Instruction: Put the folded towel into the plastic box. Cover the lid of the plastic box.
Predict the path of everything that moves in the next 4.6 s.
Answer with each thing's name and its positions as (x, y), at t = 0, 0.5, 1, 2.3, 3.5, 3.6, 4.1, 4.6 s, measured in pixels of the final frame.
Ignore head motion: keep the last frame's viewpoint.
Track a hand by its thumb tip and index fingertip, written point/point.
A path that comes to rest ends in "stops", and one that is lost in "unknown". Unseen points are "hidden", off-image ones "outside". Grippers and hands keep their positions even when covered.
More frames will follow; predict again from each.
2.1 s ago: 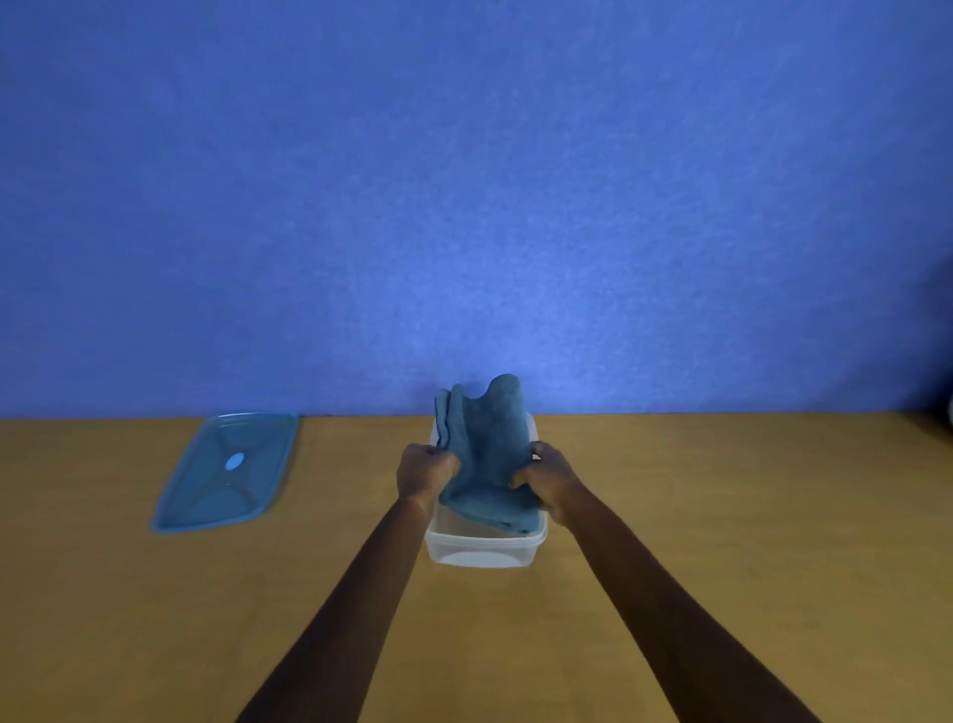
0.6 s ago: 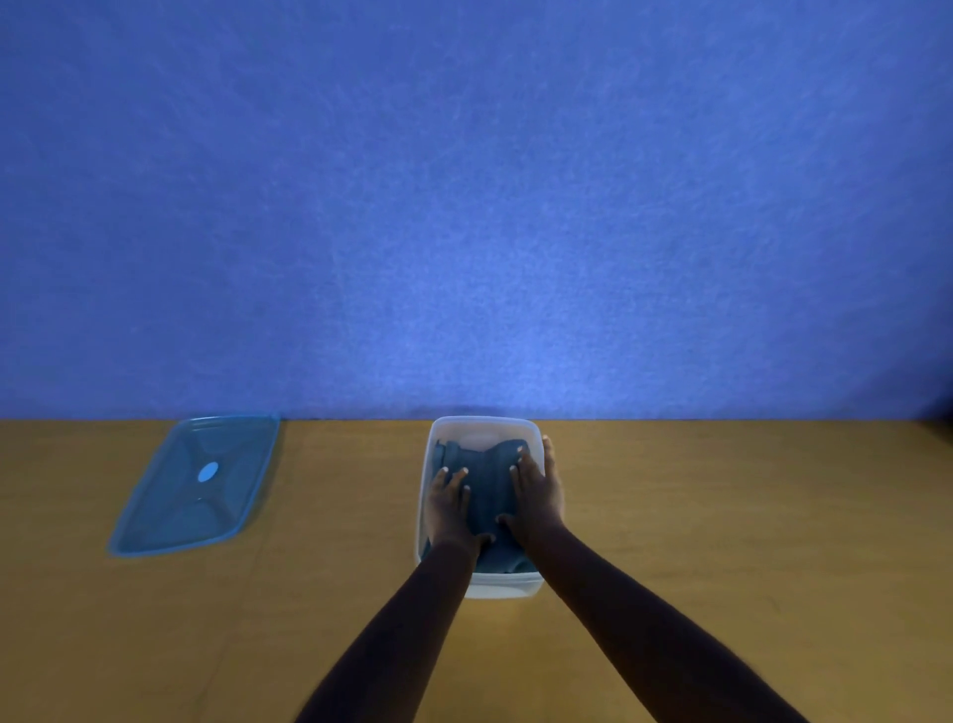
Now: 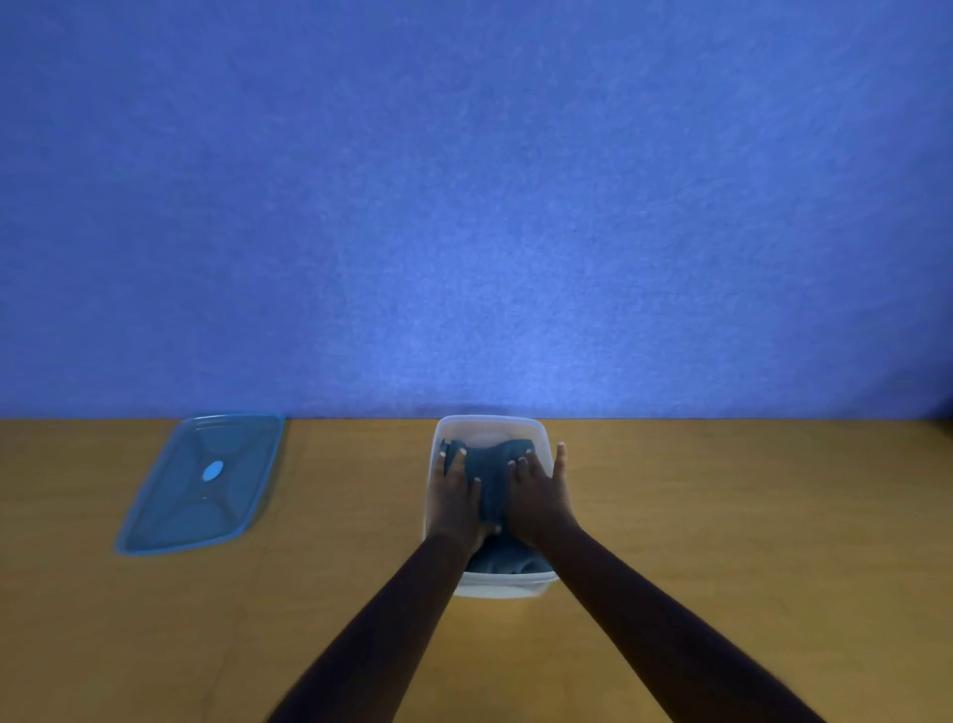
translucent blue plastic lid: (209, 479) (209, 479) (209, 479) (398, 402) (495, 484) stops
left hand: (497, 512)/(474, 463) (390, 450)/(378, 411) (251, 521)/(234, 497) (303, 362)/(310, 373) (432, 519)/(422, 524) (429, 524)/(424, 527) (428, 530)/(432, 535) (430, 533)/(422, 539)
right hand: (495, 513)/(515, 462) (409, 466)/(409, 429) (358, 542)/(360, 504) (466, 420)/(455, 430) (549, 468)/(542, 472) (550, 470)/(541, 471) (550, 472)/(542, 453) (546, 475)/(547, 504)

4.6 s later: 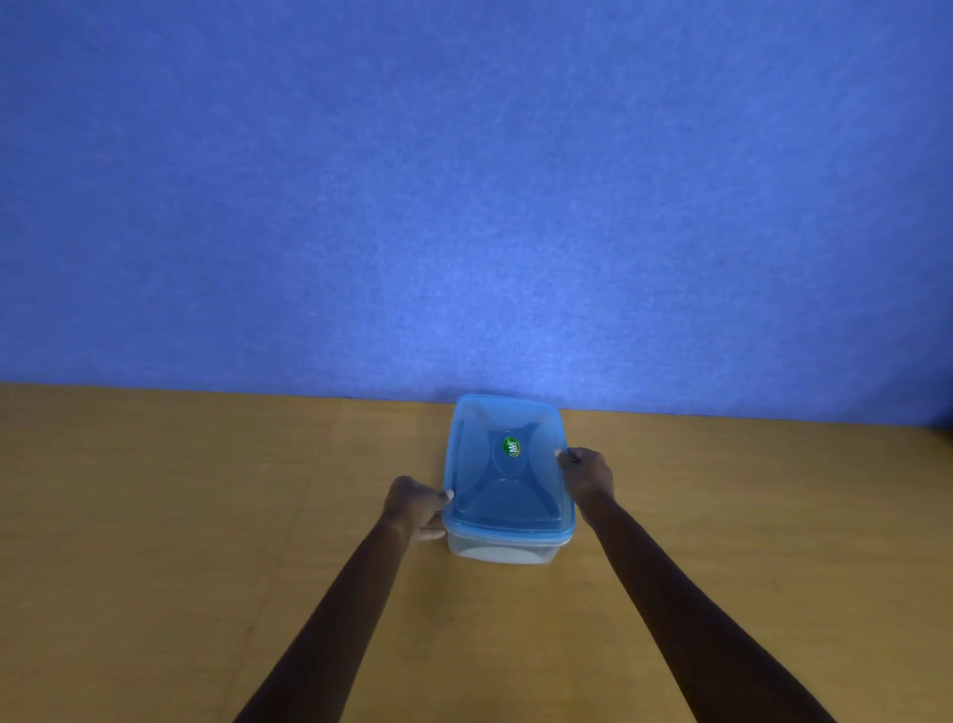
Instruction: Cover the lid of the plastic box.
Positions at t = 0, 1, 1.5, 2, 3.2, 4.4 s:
left hand: (452, 497)/(444, 503) (447, 511)/(449, 512) (448, 507)/(448, 509) (450, 505)/(452, 508) (457, 405)/(451, 408) (457, 466)/(452, 474)
right hand: (558, 453)/(559, 478) (555, 462)/(554, 479) (553, 516)/(552, 519) (559, 508)/(558, 513) (548, 414)/(565, 427) (563, 489)/(563, 494)

